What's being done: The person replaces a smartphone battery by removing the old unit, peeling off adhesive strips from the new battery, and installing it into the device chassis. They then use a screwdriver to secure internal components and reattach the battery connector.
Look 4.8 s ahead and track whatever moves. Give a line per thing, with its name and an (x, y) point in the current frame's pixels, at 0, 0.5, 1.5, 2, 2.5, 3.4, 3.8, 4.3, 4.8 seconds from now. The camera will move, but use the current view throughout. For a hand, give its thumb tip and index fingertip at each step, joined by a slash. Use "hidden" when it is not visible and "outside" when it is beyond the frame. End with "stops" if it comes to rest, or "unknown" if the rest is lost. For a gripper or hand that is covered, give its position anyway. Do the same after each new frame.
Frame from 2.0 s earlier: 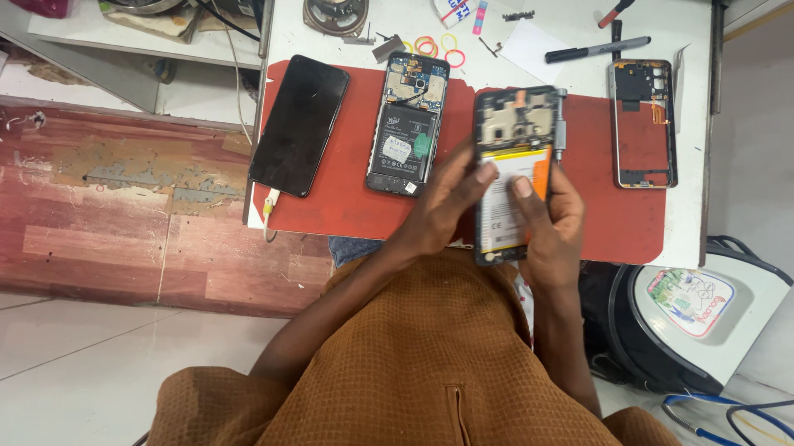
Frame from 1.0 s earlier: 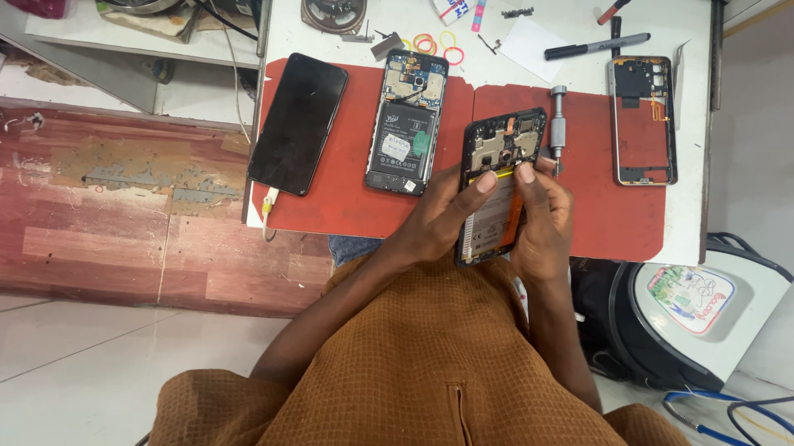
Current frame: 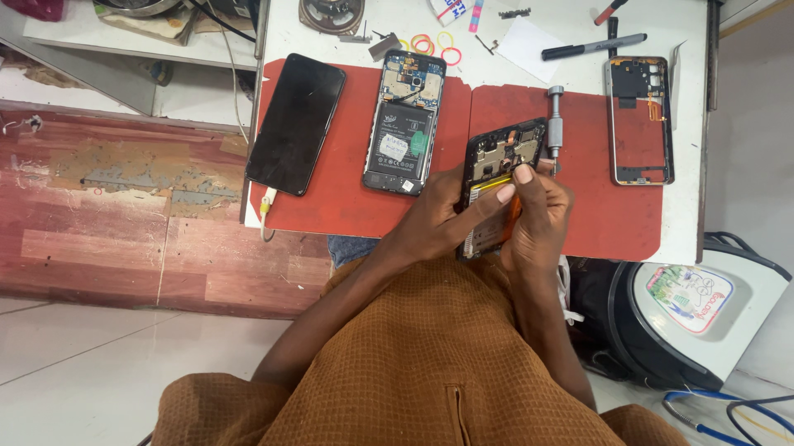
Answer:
opened smartphone with white and orange battery: (499, 188) (491, 188) (450, 169) (449, 171) (453, 173) (374, 243) (384, 204) (434, 139) (448, 143)
left hand: (505, 192)/(516, 176) (500, 186)/(510, 170) (456, 130)/(469, 117) (454, 135)/(464, 124) (457, 135)/(469, 124) (370, 201)/(361, 164) (356, 159)/(360, 147) (434, 67)/(446, 25) (433, 49)/outside
right hand: (526, 173)/(504, 189) (524, 170)/(501, 177) (495, 231)/(479, 177) (483, 239)/(476, 178) (484, 240)/(479, 180) (402, 279)/(381, 236) (419, 261)/(401, 215) (496, 182)/(452, 162) (486, 148)/(475, 135)

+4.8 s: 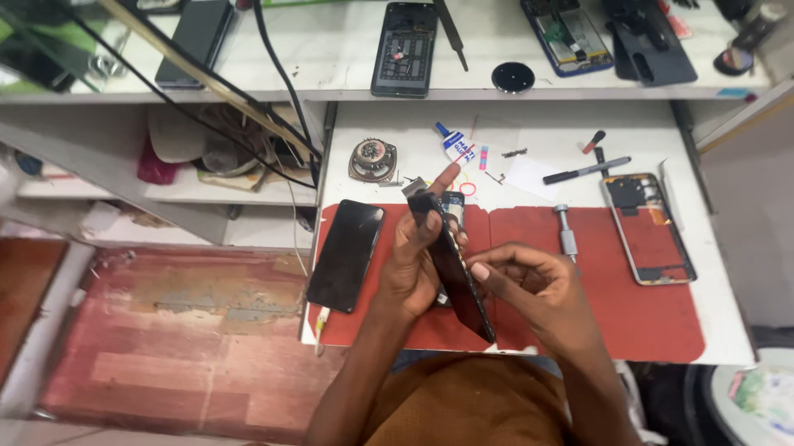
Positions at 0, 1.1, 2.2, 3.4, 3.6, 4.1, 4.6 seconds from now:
opened smartphone with white and orange battery: (452, 266) (465, 267) (454, 310) (466, 318) (465, 319) (455, 327) hidden
left hand: (435, 213)/(450, 168) (491, 250)/(483, 212) (413, 358)/(456, 321) (457, 280)/(490, 262) (441, 275)/(478, 260) (415, 298)/(460, 270) (401, 310)/(458, 284)
right hand: (480, 268)/(471, 259) (507, 283)/(502, 280) (488, 346)/(495, 322) (488, 285)/(518, 236) (477, 289)/(521, 229) (497, 285)/(505, 276) (553, 382)/(573, 369)

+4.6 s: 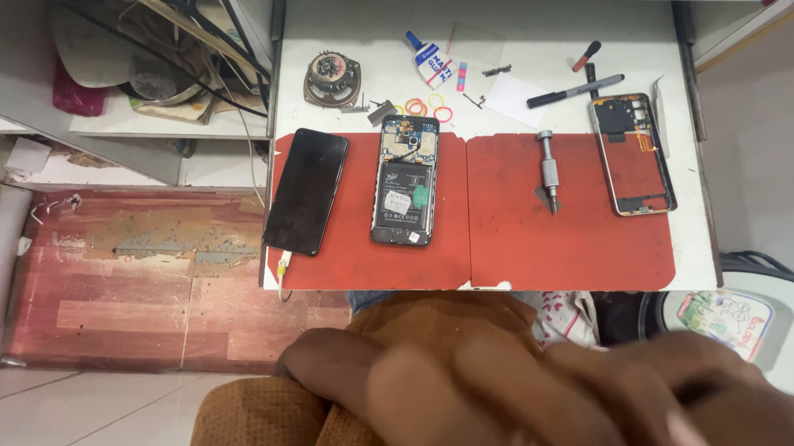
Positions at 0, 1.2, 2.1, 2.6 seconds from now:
opened smartphone with white and orange battery: hidden hidden (467, 279) (438, 241)
left hand: (367, 302)/(442, 256) (356, 301)/(435, 259) (433, 251)/(464, 223) (387, 192)/(422, 173)
right hand: (556, 374)/(580, 357) outside/(618, 425) (496, 221)/(503, 216) (465, 214)/(465, 192)

